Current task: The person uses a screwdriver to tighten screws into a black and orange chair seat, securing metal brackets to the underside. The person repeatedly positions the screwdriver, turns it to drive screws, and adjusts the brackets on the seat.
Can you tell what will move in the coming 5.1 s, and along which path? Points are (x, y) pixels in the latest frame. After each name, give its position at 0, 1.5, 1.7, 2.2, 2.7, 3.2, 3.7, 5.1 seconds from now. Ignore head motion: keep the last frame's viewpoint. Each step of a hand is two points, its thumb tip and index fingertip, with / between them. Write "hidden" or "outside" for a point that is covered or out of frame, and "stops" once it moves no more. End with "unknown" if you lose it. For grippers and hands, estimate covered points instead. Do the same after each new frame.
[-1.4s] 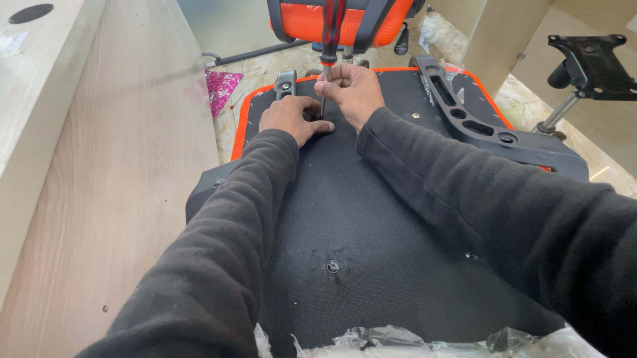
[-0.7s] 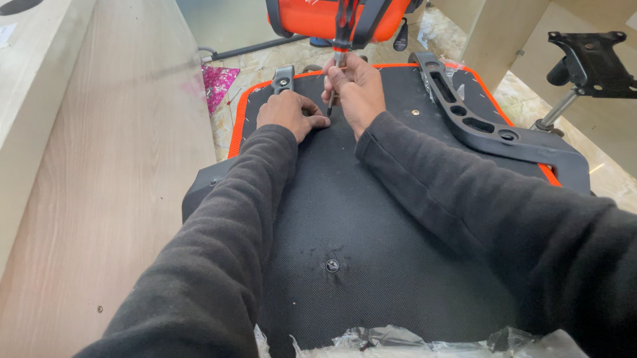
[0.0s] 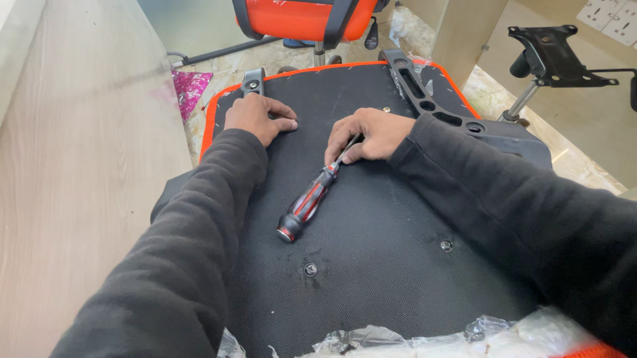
left hand: (294, 125)/(291, 116) (271, 106)/(274, 101) (273, 105)/(275, 102) (272, 102)/(274, 101) stops
right hand: (346, 163)/(328, 163) (286, 127)/(287, 114) (294, 128)/(284, 126) (287, 126)/(285, 115) (292, 123)/(281, 122) (289, 126)/(288, 119) (290, 125)/(280, 123) (290, 121)/(282, 114)

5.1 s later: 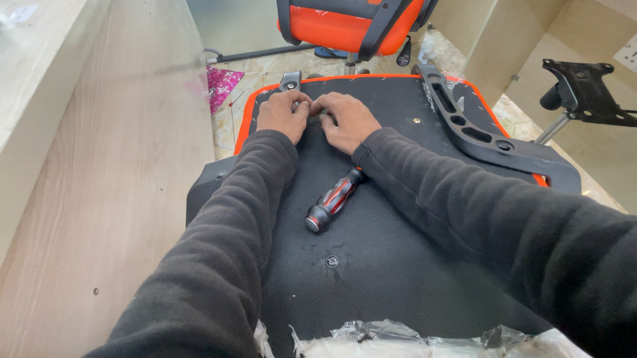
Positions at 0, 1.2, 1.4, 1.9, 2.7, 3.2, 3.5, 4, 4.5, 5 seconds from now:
left hand: (305, 104)/(308, 102) (302, 97)/(306, 101) (299, 95)/(304, 101) (300, 99)/(304, 104) (307, 110)/(306, 107) (311, 133)/(313, 120) (322, 128)/(315, 119) (325, 128)/(318, 117) (316, 123)/(315, 116) (302, 111)/(307, 107)

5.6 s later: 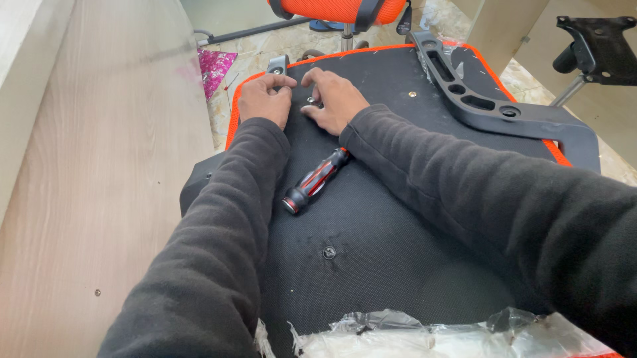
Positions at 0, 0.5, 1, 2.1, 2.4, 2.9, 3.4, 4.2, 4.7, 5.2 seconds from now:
silver bolt: (311, 100) (311, 99) (310, 98) (311, 98) (312, 97) (311, 97) (310, 91) (323, 156) (320, 131) (320, 131)
black bolt: hidden hidden hidden hidden hidden hidden hidden hidden (283, 67) (307, 72)
left hand: (286, 91)/(291, 84) (285, 92)/(292, 85) (284, 91)/(290, 82) (284, 92)/(290, 84) (285, 92)/(291, 84) (284, 92)/(291, 86) (279, 84)/(278, 75) (286, 77)/(288, 65) (288, 57)/(297, 50) (260, 64)/(270, 59)
right hand: (312, 106)/(306, 86) (309, 107)/(301, 89) (309, 108)/(301, 81) (315, 105)/(306, 82) (309, 109)/(305, 78) (309, 109)/(312, 88) (310, 99)/(308, 92) (317, 141)/(308, 136) (297, 76)/(292, 75) (312, 74)/(313, 73)

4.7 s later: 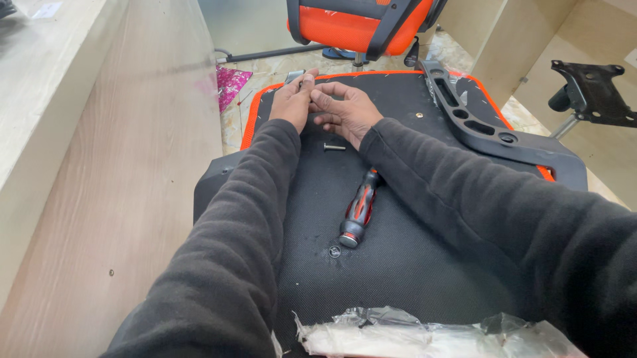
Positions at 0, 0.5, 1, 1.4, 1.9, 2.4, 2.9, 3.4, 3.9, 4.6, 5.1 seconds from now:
black bolt: (304, 86) (325, 91) (327, 113) stops
left hand: (308, 77)/(316, 72) (282, 82)/(291, 78) (305, 102)/(312, 97) (314, 110)/(318, 103) (312, 109)/(318, 103) (312, 108)/(318, 102) stops
right hand: (317, 93)/(312, 93) (329, 93)/(329, 93) (330, 112)/(327, 109) (323, 121)/(327, 114) (326, 120)/(330, 116) (322, 122)/(334, 116) (319, 123)/(328, 113) (321, 124)/(329, 116) (320, 124)/(333, 115) (321, 123)/(330, 113) (323, 121)/(334, 117)

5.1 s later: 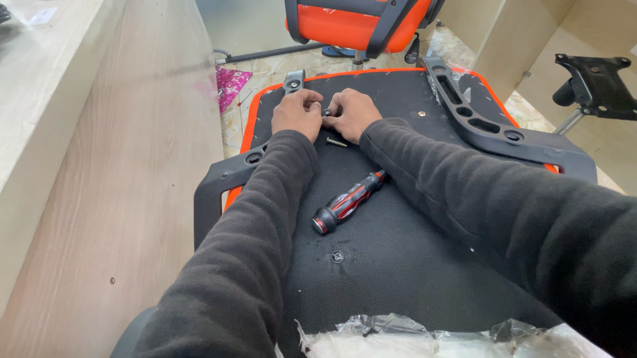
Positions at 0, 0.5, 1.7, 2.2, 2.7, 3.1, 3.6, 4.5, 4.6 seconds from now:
red and black screwdriver: (365, 188) (365, 188) (365, 188) (361, 186) (391, 60) (368, 52) (332, 49) stops
left hand: (314, 105)/(318, 99) (316, 105)/(319, 100) (321, 106)/(328, 102) (356, 134)/(349, 120) (335, 127)/(339, 92) (329, 118)/(325, 102) (330, 115)/(324, 93) (334, 112)/(325, 94) (334, 111)/(325, 95)
right hand: (323, 122)/(335, 118) (324, 125)/(331, 116) (329, 128)/(333, 112) (397, 183)/(384, 172) (402, 93)/(394, 100) (350, 82)/(349, 82) (328, 77)/(323, 74) stops

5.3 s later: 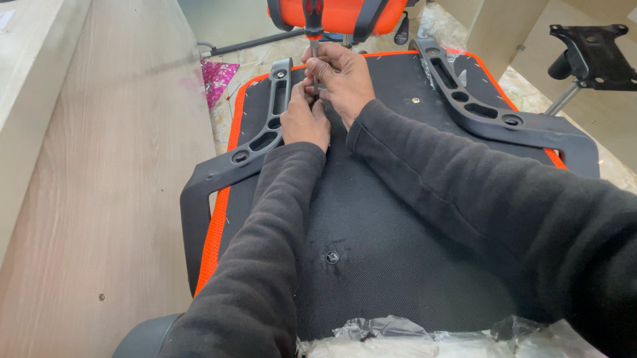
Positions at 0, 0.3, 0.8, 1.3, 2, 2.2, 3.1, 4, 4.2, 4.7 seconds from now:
red and black screwdriver: (314, 32) (304, 37) (296, 37) (303, 33) (294, 35) (290, 36) (286, 38) (293, 35) (295, 35) (301, 32)
left hand: (320, 102)/(309, 84) (322, 97)/(308, 86) (316, 91)/(313, 84) (314, 91)/(312, 81) (317, 92)/(308, 80) stops
right hand: (310, 63)/(304, 59) (304, 66)/(303, 64) (297, 65)/(301, 61) (300, 64)/(300, 59) (296, 66)/(301, 58) (294, 65)/(291, 59) (293, 71)/(294, 61) (297, 65)/(296, 57) (296, 69)/(302, 63) (301, 64)/(298, 63)

